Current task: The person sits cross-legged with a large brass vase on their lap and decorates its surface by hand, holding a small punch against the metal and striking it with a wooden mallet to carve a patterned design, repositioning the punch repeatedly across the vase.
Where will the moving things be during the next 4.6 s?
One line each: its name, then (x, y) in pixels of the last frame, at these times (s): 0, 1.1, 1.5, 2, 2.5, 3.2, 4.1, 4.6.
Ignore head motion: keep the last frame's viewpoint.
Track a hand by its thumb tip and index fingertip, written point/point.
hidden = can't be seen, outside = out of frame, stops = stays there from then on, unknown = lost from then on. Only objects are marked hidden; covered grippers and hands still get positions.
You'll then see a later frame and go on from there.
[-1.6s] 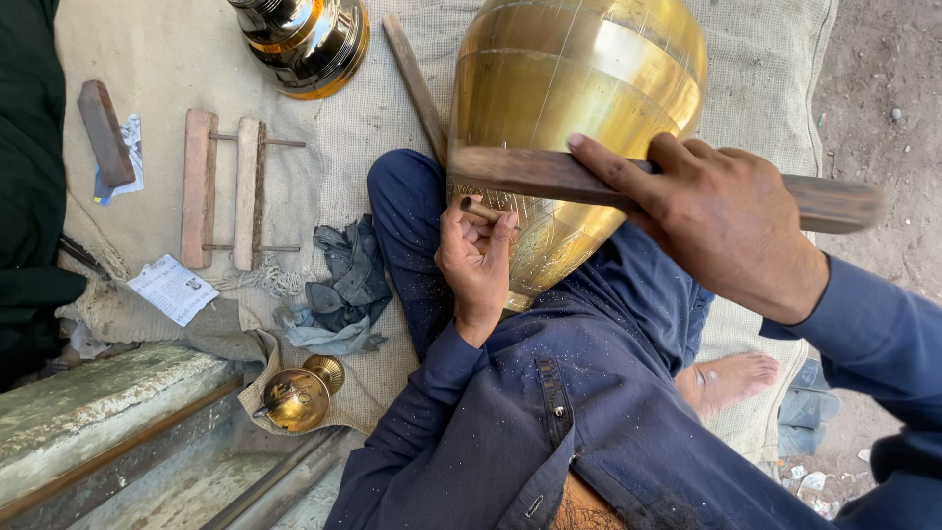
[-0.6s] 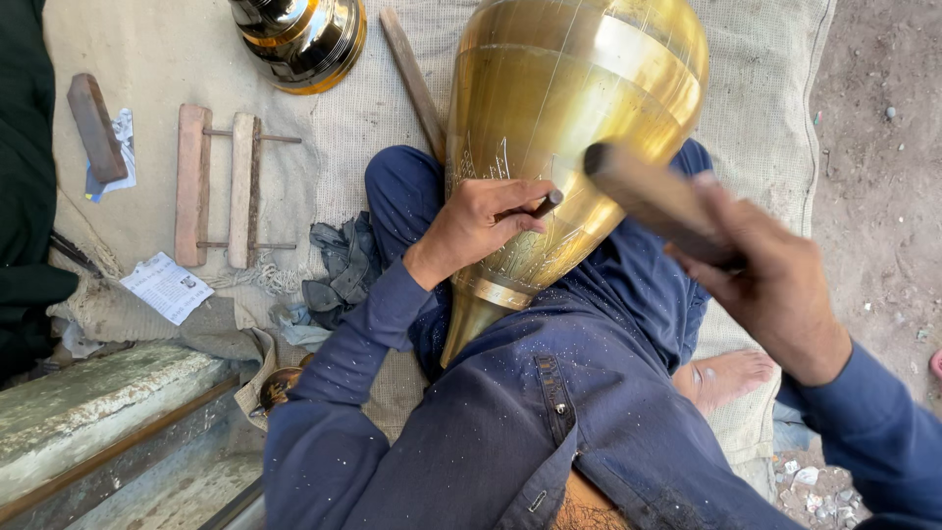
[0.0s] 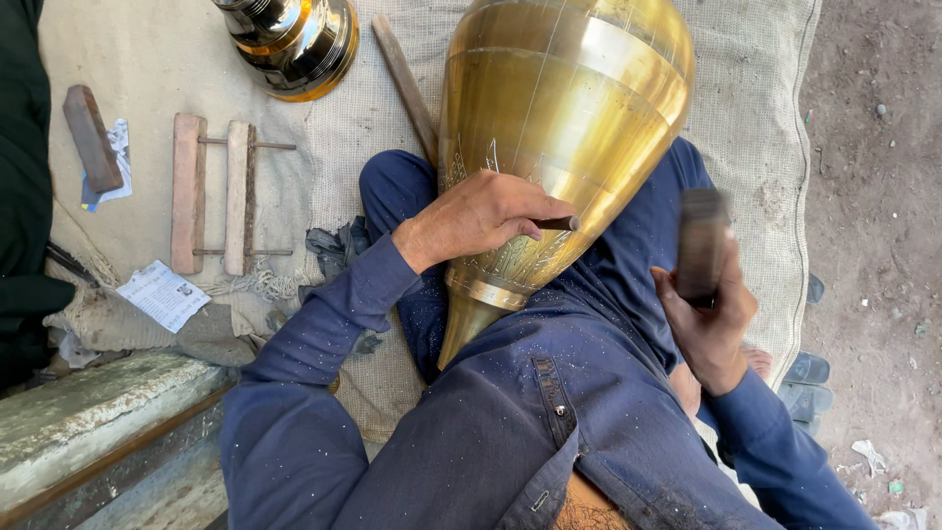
dark wooden mallet stick: (701, 256) (617, 148) (672, 160) (689, 215) (706, 237) (700, 202) (659, 138) (698, 214)
small metal punch: (549, 222) (484, 193) (498, 185) (539, 192) (551, 209) (491, 174) (505, 173) (545, 185)
left hand: (540, 234)/(576, 205) (506, 197)/(471, 170) (516, 198)/(482, 153) (539, 215)/(549, 165) (544, 224)/(574, 197) (512, 183)/(487, 151) (521, 188)/(501, 151) (543, 208)/(556, 160)
right hand: (659, 272)/(735, 221) (595, 189)/(542, 105) (623, 206)/(577, 128) (671, 252)/(681, 171) (662, 258)/(725, 202) (662, 223)/(648, 151) (612, 164)/(576, 89) (670, 245)/(683, 167)

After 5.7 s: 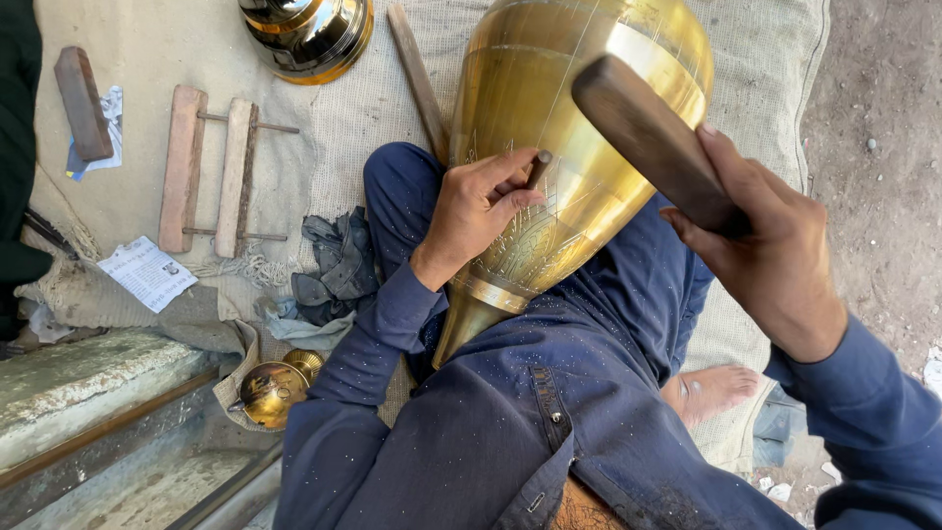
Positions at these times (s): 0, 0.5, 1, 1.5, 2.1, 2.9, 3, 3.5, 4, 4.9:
dark wooden mallet stick: (698, 180) (708, 141) (692, 129) (699, 198) (707, 219) (716, 156) (715, 173) (685, 199) (715, 232) (715, 232)
small metal punch: (534, 175) (492, 171) (499, 167) (547, 170) (557, 185) (500, 167) (500, 186) (498, 211) (545, 202) (565, 208)
left hand: (539, 197)/(538, 152) (512, 179)/(484, 147) (518, 177)/(492, 146) (548, 195)/(559, 138) (552, 203)/(581, 167) (517, 179)/(497, 146) (522, 195)/(501, 166) (522, 207)/(501, 190) (552, 221)/(557, 181) (559, 226)/(589, 189)
right hand: (667, 227)/(705, 132) (655, 155)/(617, 91) (642, 129)/(561, 71) (688, 244)/(710, 158) (677, 242)/(742, 186) (658, 186)/(647, 104) (659, 197)/(638, 117) (653, 212)/(585, 161) (686, 267)/(698, 187) (670, 267)/(733, 203)

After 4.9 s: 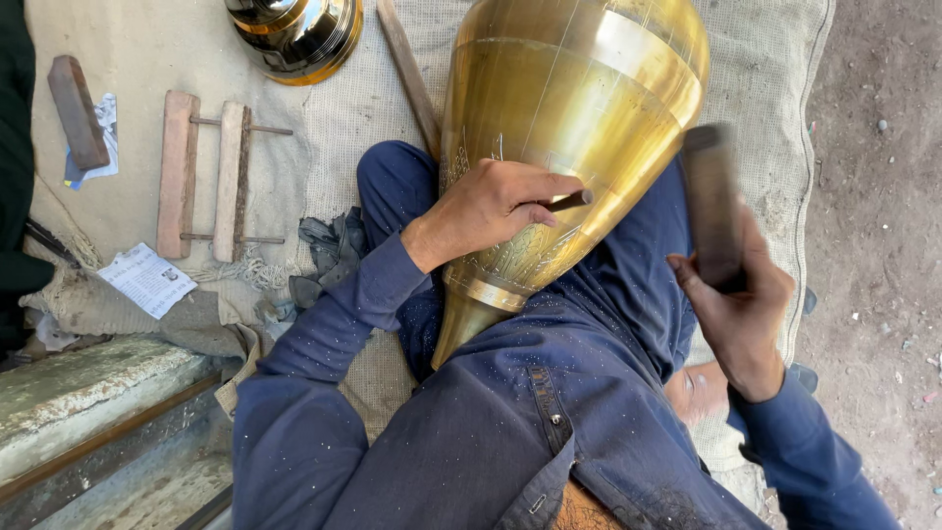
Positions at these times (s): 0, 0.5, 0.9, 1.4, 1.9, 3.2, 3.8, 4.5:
dark wooden mallet stick: (717, 224) (732, 203) (674, 164) (707, 191) (690, 245) (713, 159) (692, 161) (719, 223)
small metal punch: (562, 203) (498, 176) (490, 185) (528, 181) (567, 192) (491, 171) (490, 174) (555, 176)
left hand: (557, 222)/(586, 183) (520, 189)/(493, 151) (515, 192)/(481, 164) (538, 194)/(523, 179) (559, 218)/(591, 173) (512, 178)/(485, 144) (514, 178)/(488, 159) (554, 202)/(573, 150)
right hand: (671, 260)/(734, 193) (682, 221)/(668, 146) (627, 192)/(587, 114) (667, 231)/(653, 143) (668, 279)/(705, 210) (669, 182)/(650, 107) (632, 161)/(557, 100) (671, 245)/(725, 173)

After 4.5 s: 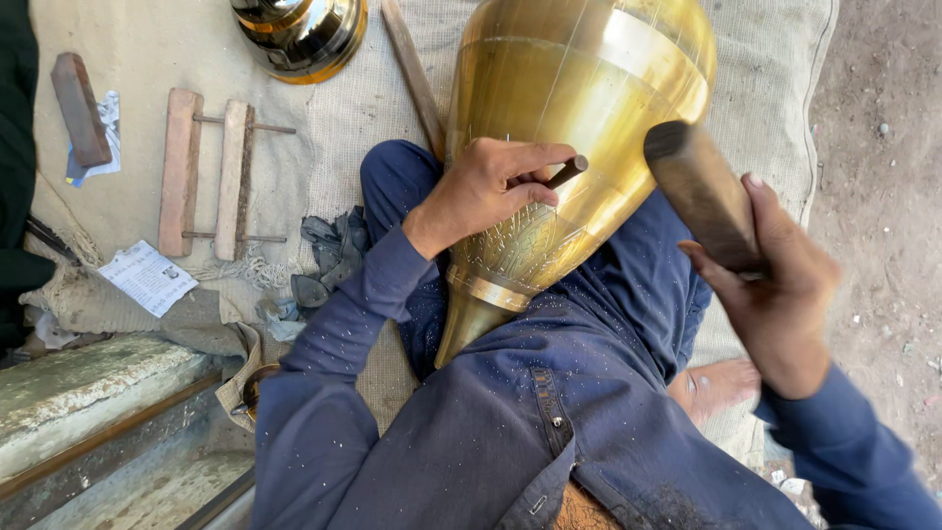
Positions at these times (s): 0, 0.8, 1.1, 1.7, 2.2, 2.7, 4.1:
dark wooden mallet stick: (724, 224) (725, 204) (723, 173) (699, 136) (723, 161) (699, 236) (708, 151)
small metal punch: (559, 177) (558, 170) (522, 159) (498, 165) (530, 151) (561, 167) (505, 170)
left hand: (558, 202)/(577, 150) (557, 194)/(575, 146) (537, 179)/(522, 135) (516, 164)/(491, 150) (541, 172)/(527, 120) (556, 189)/(581, 142) (524, 182)/(500, 148)
right hand: (675, 246)/(730, 174) (691, 233)/(741, 161) (688, 211)/(688, 121) (641, 137)/(542, 90) (693, 212)/(678, 125) (675, 263)/(708, 196) (652, 177)/(642, 83)

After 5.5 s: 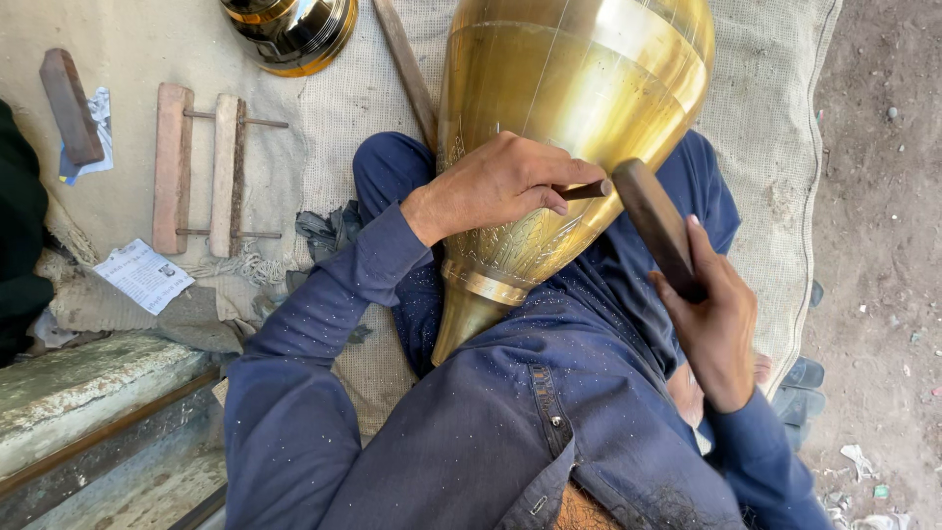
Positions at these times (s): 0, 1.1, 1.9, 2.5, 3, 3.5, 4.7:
dark wooden mallet stick: (677, 258) (721, 175) (687, 153) (703, 215) (748, 194) (683, 234) (743, 180)
small metal punch: (580, 191) (493, 170) (512, 166) (553, 163) (554, 164) (572, 180) (526, 151)
left hand: (566, 204)/(610, 172) (518, 178)/(486, 139) (529, 181)/(494, 130) (554, 189)/(560, 137) (552, 189)/(567, 136) (561, 204)/(592, 161) (540, 173)/(526, 123)
right hand: (650, 281)/(694, 221) (685, 201)/(671, 127) (664, 211)/(628, 118) (688, 262)/(725, 173) (696, 230)/(782, 144) (669, 264)/(704, 197) (713, 204)/(706, 135)

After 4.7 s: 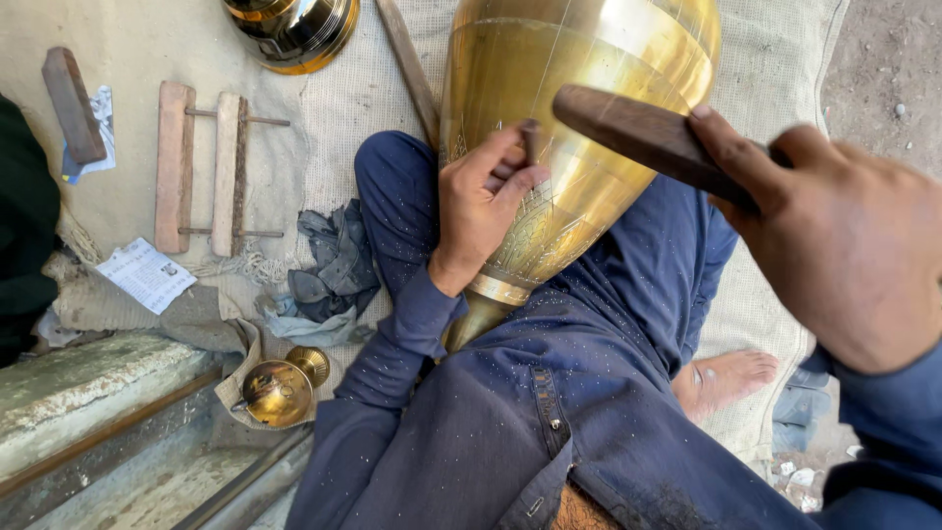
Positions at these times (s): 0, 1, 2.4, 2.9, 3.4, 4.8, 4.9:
dark wooden mallet stick: (751, 177) (726, 149) (748, 173) (744, 153) (715, 104) (763, 199) (698, 203)
small metal punch: (530, 149) (534, 149) (569, 153) (495, 141) (501, 144) (584, 155) (586, 155)
left hand: (543, 171)/(530, 120) (549, 167)/(528, 113) (565, 176)/(585, 127) (522, 146)/(489, 113) (527, 147)/(492, 122) (569, 172)/(609, 138) (572, 171)/(610, 136)
right hand: (720, 201)/(713, 131) (688, 192)/(670, 99) (701, 209)/(766, 127) (694, 175)/(680, 87) (669, 102)/(576, 47) (688, 231)/(745, 187) (684, 233)/(727, 172)

